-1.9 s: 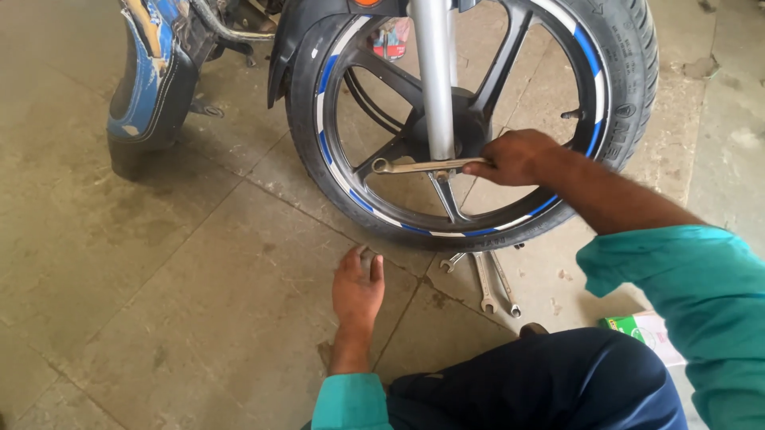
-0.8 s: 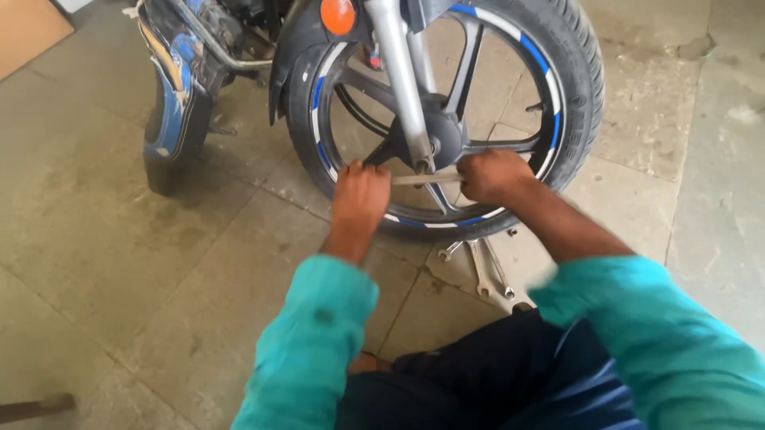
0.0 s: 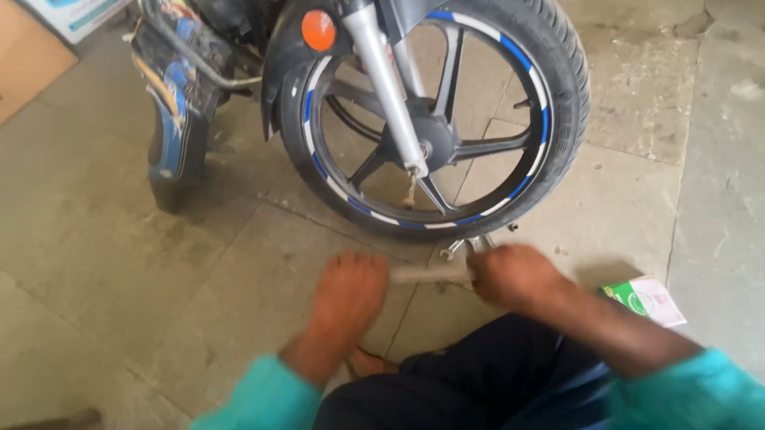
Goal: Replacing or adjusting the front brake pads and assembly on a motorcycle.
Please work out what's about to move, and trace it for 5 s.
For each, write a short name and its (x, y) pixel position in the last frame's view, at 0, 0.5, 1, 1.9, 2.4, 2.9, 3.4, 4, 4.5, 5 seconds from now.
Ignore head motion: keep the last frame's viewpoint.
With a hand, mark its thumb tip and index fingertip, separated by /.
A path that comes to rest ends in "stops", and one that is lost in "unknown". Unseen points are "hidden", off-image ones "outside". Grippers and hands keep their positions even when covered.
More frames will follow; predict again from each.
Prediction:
long ring spanner: (430, 275) (411, 174) (429, 221) (405, 175) (409, 189) (406, 175) (405, 223) (399, 212) (408, 181) (407, 193)
long axle bolt: (411, 189) (411, 189) (411, 189) (413, 195) (415, 173) (404, 199) (410, 191) (409, 199) (408, 190) (409, 197)
left hand: (371, 266)/(368, 263) (370, 184)/(367, 187) (358, 201)/(355, 201) (366, 185)/(366, 182) (360, 183)/(357, 184) (364, 176)/(364, 178) (354, 215)/(353, 210) (359, 204)/(358, 204) (363, 185)/(361, 187) (366, 193)/(364, 195)
right hand: (477, 274)/(475, 265) (453, 194)/(451, 185) (479, 231)/(475, 223) (443, 180)/(444, 174) (456, 201)/(453, 195) (443, 188)/(440, 183) (452, 234)/(448, 225) (445, 210)/(442, 206) (451, 189)/(445, 184) (450, 203)/(448, 194)

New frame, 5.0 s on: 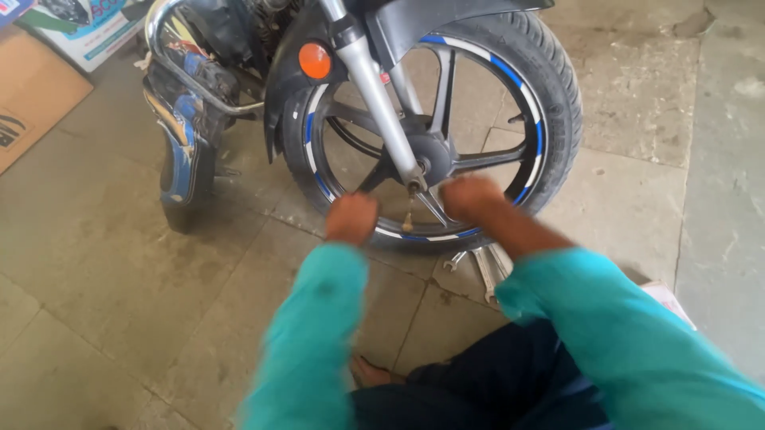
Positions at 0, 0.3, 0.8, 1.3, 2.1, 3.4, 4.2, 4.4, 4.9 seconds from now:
long ring spanner: (409, 205) (417, 288) (401, 181) (427, 284) (413, 268) (591, 202) (597, 274) (593, 268) (581, 258)
long axle bolt: (410, 213) (404, 199) (400, 213) (380, 211) (398, 221) (448, 289) (551, 275) (537, 256) (537, 256)
motorcycle front wheel: (427, 153) (427, 153) (427, 153) (427, 153) (427, 153) (427, 153) (427, 153) (427, 153) (453, 143)
front fork with black mudguard: (360, 67) (360, 67) (360, 67) (360, 67) (360, 67) (360, 67) (360, 67) (360, 67) (390, 55)
left hand: (367, 208)/(366, 208) (361, 292)/(358, 288) (363, 193)/(361, 194) (362, 284)/(361, 280) (357, 274)/(357, 271) (423, 318)/(421, 316) (532, 305)/(528, 290) (497, 300)/(491, 285) (428, 183)/(377, 151)
right hand: (453, 216)/(451, 206) (473, 289)/(470, 286) (444, 186)/(440, 182) (479, 292)/(477, 287) (464, 275)/(462, 270) (564, 238)/(576, 251) (581, 283)/(588, 298) (575, 285)/(587, 303) (582, 117)/(544, 120)

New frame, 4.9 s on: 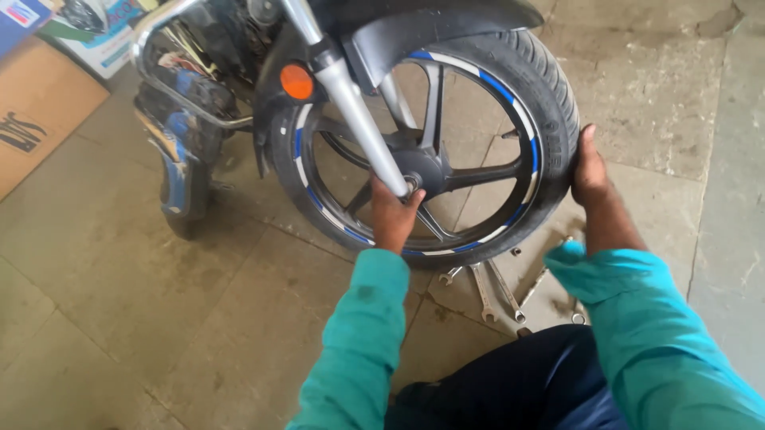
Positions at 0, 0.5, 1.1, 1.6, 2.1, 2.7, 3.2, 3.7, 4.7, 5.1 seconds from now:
motorcycle front wheel: (420, 167) (437, 195) (370, 259) (348, 228) (329, 200) (310, 240) (337, 208) (321, 209) (302, 221) (302, 220)
drum brake panel with lever: hidden (416, 193) (416, 193) (416, 193) (416, 193) (416, 193) (416, 193) (416, 193) (402, 206) (398, 204)
front fork with black mudguard: (341, 86) (339, 81) (300, 128) (229, 124) (191, 123) (311, 70) (331, 48) (331, 59) (358, 90) (358, 90)
left hand: (426, 193)/(376, 160) (369, 210)/(361, 198) (318, 238)/(329, 215) (315, 199)/(325, 187) (282, 191)/(298, 173) (284, 296)/(226, 234) (302, 309)/(230, 274) (242, 310)/(214, 277) (256, 331)/(223, 283) (258, 330)/(228, 278)
right hand: (593, 126)/(555, 127) (543, 267)/(551, 217) (484, 394)/(453, 317) unknown

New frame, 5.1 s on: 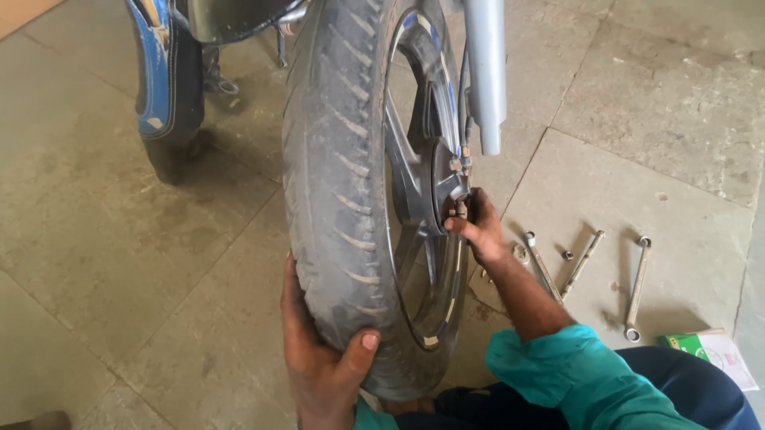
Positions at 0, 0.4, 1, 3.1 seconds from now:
left hand: (371, 330)/(296, 256) (350, 324)/(280, 252) (337, 324)/(268, 259) unknown
right hand: (447, 223)/(457, 194) (444, 222)/(455, 193) (441, 224)/(453, 205) (436, 236)/(445, 206)

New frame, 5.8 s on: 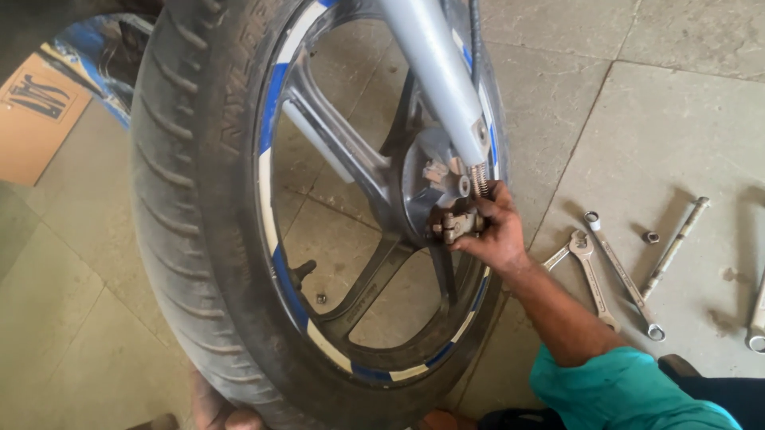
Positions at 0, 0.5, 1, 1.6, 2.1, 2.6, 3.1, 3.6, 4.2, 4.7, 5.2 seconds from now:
motorcycle front wheel: hidden (366, 199) (358, 207) (356, 217) (388, 202) (427, 189) (420, 191) (413, 193) (411, 196) (387, 201) (380, 213)
drum brake panel with lever: (445, 189) (448, 189) (428, 202) (441, 201) (460, 186) (496, 167) (489, 173) (479, 180) (476, 181) (469, 174) (465, 185)
right hand: (455, 227)/(466, 197) (451, 244)/(466, 206) (453, 196)/(464, 185) (482, 143)/(475, 137) (469, 124)/(471, 118) (506, 108)/(519, 94) (506, 109)/(516, 95) (494, 121)/(506, 109) (511, 188)/(520, 144) (452, 234)/(519, 129) (451, 243)/(516, 146)

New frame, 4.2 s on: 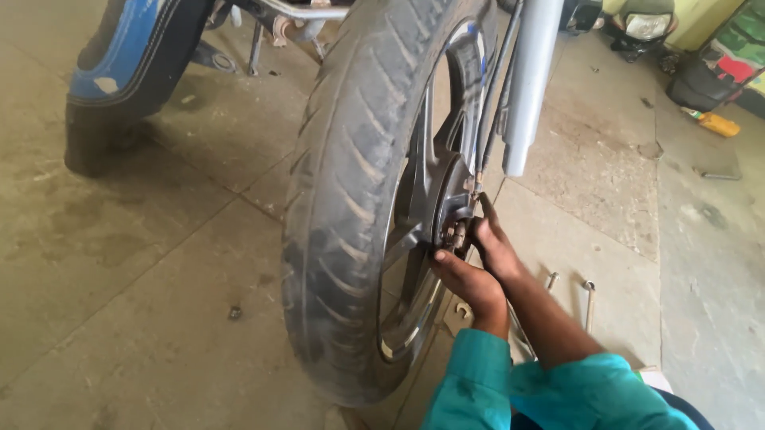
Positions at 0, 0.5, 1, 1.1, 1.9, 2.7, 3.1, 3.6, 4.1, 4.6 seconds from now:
motorcycle front wheel: (392, 203) (398, 188) (395, 193) (395, 192) (394, 195) (396, 194) (398, 198) (399, 194) (389, 192) (389, 197)
drum brake panel with lever: (457, 204) (466, 191) (467, 195) (469, 195) (467, 197) (469, 196) (470, 201) (469, 194) (463, 197) (464, 201)
left hand: (441, 251)/(450, 233) (411, 209)/(411, 202) (414, 214)/(413, 214) (414, 215)/(414, 216) (416, 217)/(413, 218) (420, 217)/(416, 218) (422, 217)/(417, 219) (422, 216)/(418, 219) (414, 217)/(412, 222) (414, 217)/(412, 221)
right hand: (485, 212)/(475, 196) (456, 225)/(495, 178) (457, 230)/(497, 184) (459, 232)/(495, 183) (456, 235)/(497, 185) (461, 235)/(497, 183) (461, 237)/(502, 182) (463, 236)/(500, 183) (455, 237)/(490, 183) (460, 239)/(498, 192)

